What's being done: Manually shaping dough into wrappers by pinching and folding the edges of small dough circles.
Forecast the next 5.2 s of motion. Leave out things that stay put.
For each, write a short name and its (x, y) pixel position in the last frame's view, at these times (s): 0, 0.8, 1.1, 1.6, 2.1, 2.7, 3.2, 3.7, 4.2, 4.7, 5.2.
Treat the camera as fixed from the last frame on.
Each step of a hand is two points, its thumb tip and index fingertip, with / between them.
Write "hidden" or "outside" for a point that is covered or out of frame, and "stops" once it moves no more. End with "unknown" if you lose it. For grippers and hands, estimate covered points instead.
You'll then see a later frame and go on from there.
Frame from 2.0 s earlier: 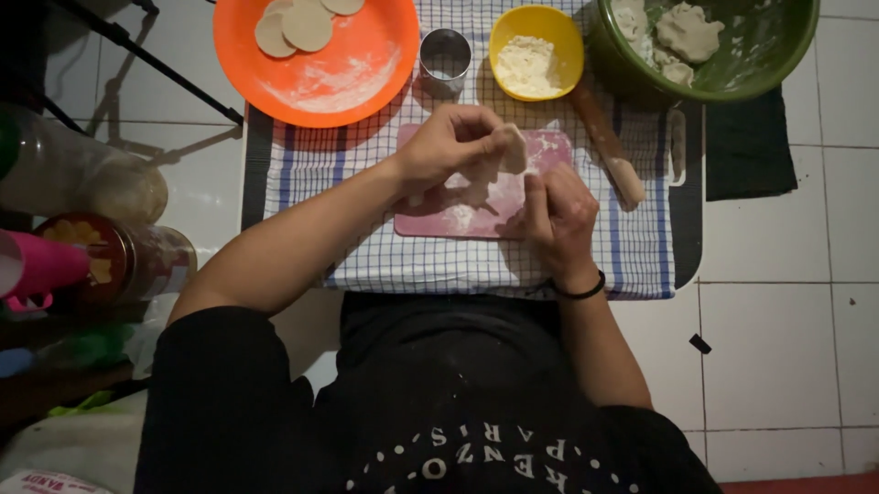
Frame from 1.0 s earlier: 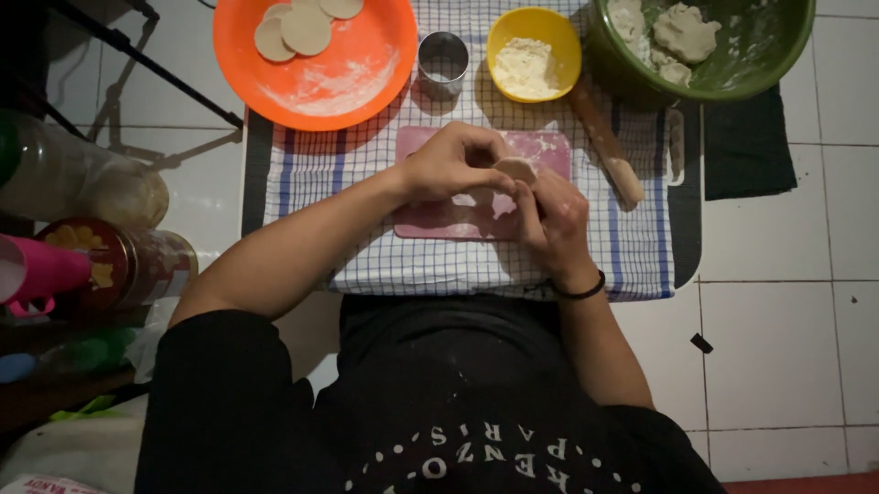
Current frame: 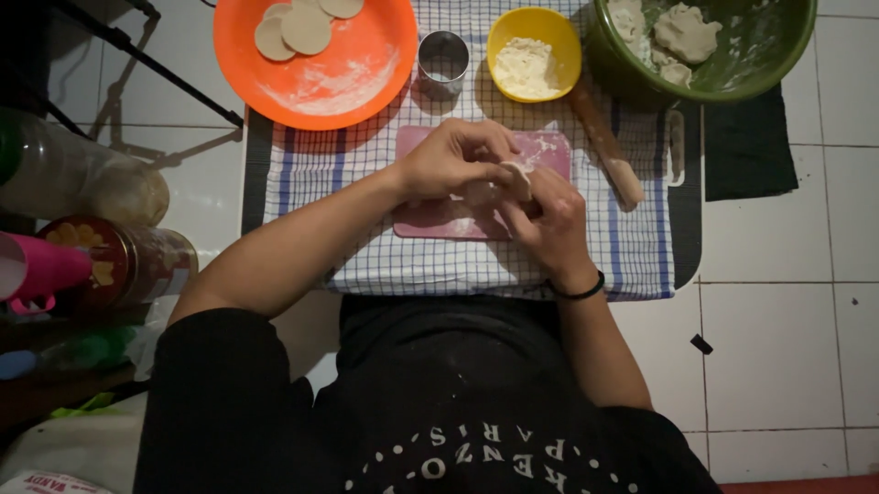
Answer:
small pale dough circle: (515, 180) (512, 152) (531, 150) (489, 176) (501, 152) (491, 138) (494, 138) (497, 132) (496, 129) (491, 141) (498, 138)
left hand: (510, 179)/(506, 171) (515, 144)/(510, 142) (526, 147)/(524, 142) (483, 171)/(484, 169) (496, 149)/(493, 143) (487, 131)/(496, 129) (486, 136)/(489, 137) (491, 131)/(492, 123) (491, 124)/(487, 121) (486, 146)/(486, 144) (499, 144)/(505, 122)
right hand: (493, 187)/(517, 204) (527, 189)/(520, 190) (404, 433)/(348, 448) outside outside (514, 129)/(500, 152) (502, 142)/(500, 144) (501, 135)/(515, 152) (494, 146)/(499, 150) (497, 160)/(491, 157) (497, 161)/(489, 157)

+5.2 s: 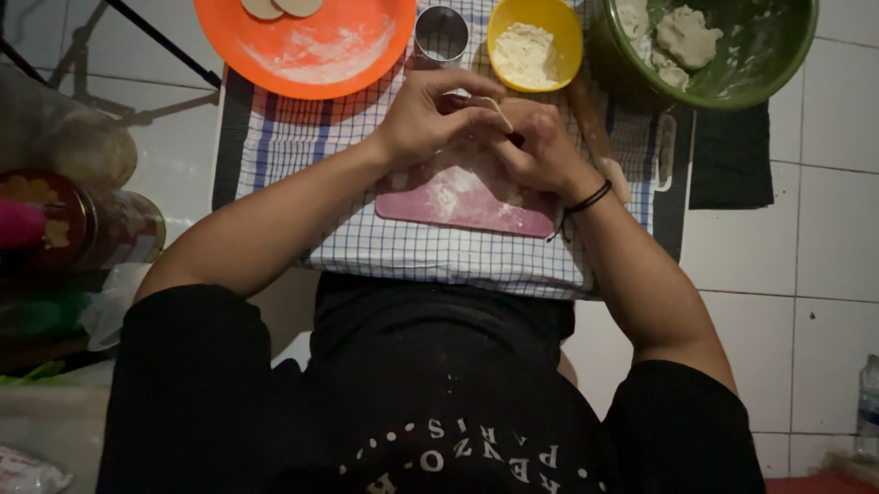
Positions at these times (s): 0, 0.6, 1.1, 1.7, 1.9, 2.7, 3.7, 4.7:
left hand: (492, 120)/(501, 98) (493, 119)/(483, 123) (488, 116)/(490, 105) (485, 98)/(482, 94) (489, 106)/(494, 86) (491, 115)/(487, 107) (495, 120)/(479, 112) (489, 99)/(487, 102)

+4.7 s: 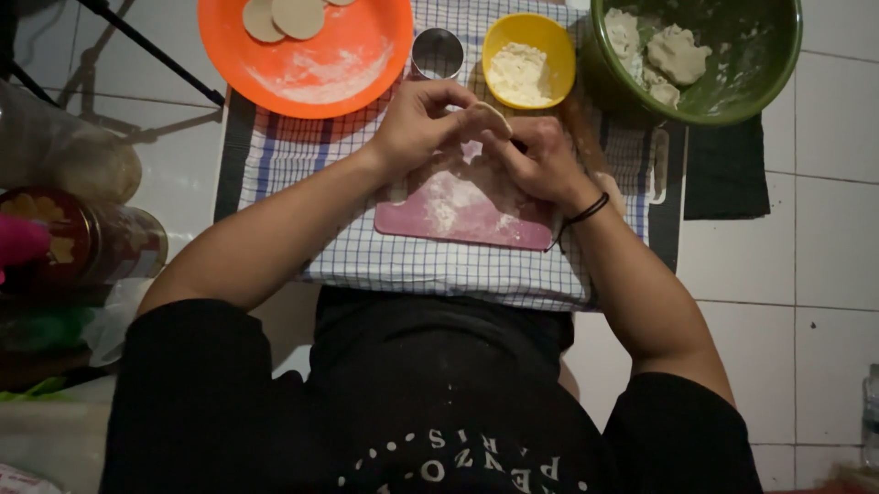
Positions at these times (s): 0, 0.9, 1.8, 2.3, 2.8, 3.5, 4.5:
small pale dough circle: (490, 121) (491, 129) (482, 131) (479, 139) (482, 142) (475, 136) (474, 139)
left hand: (485, 117)/(484, 120) (490, 130)/(486, 126) (486, 129)/(473, 130) (484, 129)/(475, 130) (488, 126)/(479, 137) (486, 128)/(482, 127) (484, 126)/(483, 121)
right hand: (487, 142)/(490, 154) (491, 153)/(485, 151) (478, 156)/(477, 156) (480, 155)/(478, 157) (487, 145)/(483, 154) (482, 152)/(482, 154) (485, 142)/(471, 123)

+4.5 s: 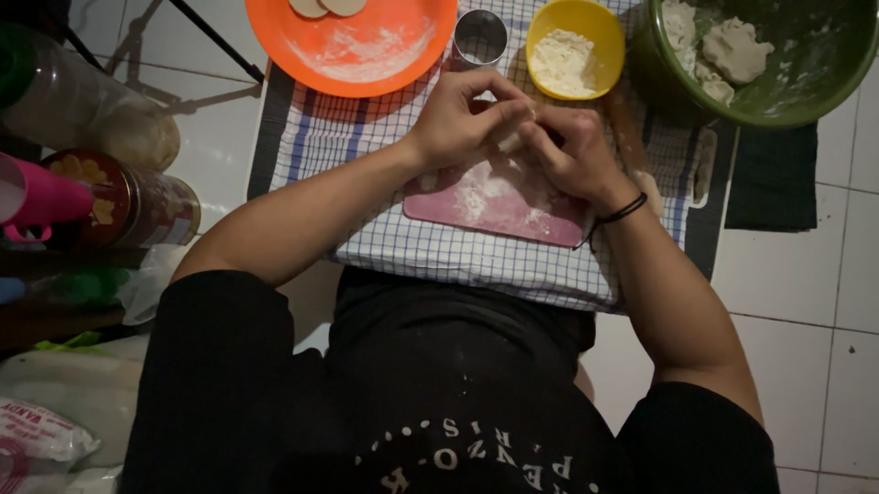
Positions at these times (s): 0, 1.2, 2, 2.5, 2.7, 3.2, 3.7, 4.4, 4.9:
right hand: (525, 131)/(512, 110) (527, 134)/(526, 131) (515, 145)/(524, 151) (525, 138)/(526, 146) (518, 142)/(532, 148) (523, 137)/(520, 143) (514, 142)/(514, 145) (527, 136)/(525, 142) (526, 144)/(521, 149)

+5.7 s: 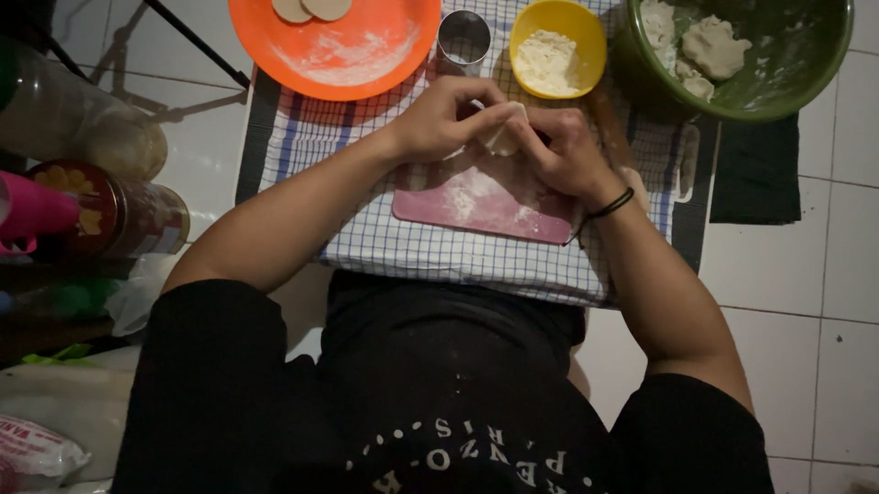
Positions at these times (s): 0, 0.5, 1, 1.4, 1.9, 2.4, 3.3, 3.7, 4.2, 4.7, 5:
left hand: (508, 116)/(509, 124) (508, 122)/(507, 116) (507, 115)/(496, 112) (505, 122)/(498, 117) (508, 120)/(508, 120) (506, 129)/(489, 136) (510, 111)/(515, 121) (507, 120)/(509, 116) (506, 121)/(515, 110) (503, 112)/(506, 113) (501, 112)/(507, 110)
right hand: (512, 129)/(508, 139) (511, 138)/(506, 140) (505, 145)/(497, 145) (508, 137)/(506, 139) (511, 136)/(510, 143) (505, 141)/(496, 140) (516, 124)/(511, 144) (510, 135)/(510, 146) (506, 137)/(505, 143) (508, 127)/(515, 151) (511, 129)/(512, 147)

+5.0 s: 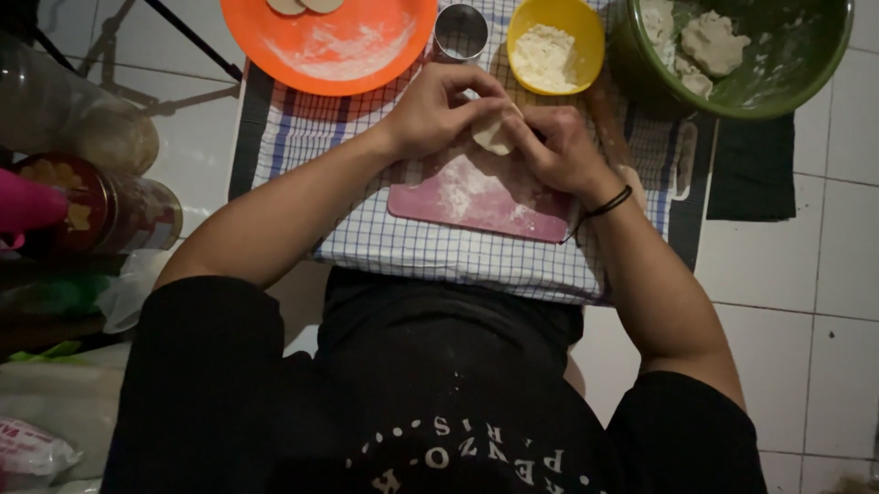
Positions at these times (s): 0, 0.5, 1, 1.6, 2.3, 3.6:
small pale dough circle: (496, 126) (497, 113) (494, 122) (495, 122) (504, 105) (509, 108)
left hand: (499, 108)/(505, 106) (499, 101)/(508, 89) (503, 114)/(508, 107) (503, 111)/(502, 108) (503, 119)/(487, 116) (503, 104)/(515, 93)
right hand: (509, 126)/(510, 144) (508, 129)/(510, 137) (506, 133)/(511, 136) (503, 142)/(505, 143) (505, 127)/(505, 128) (499, 150)/(510, 114)

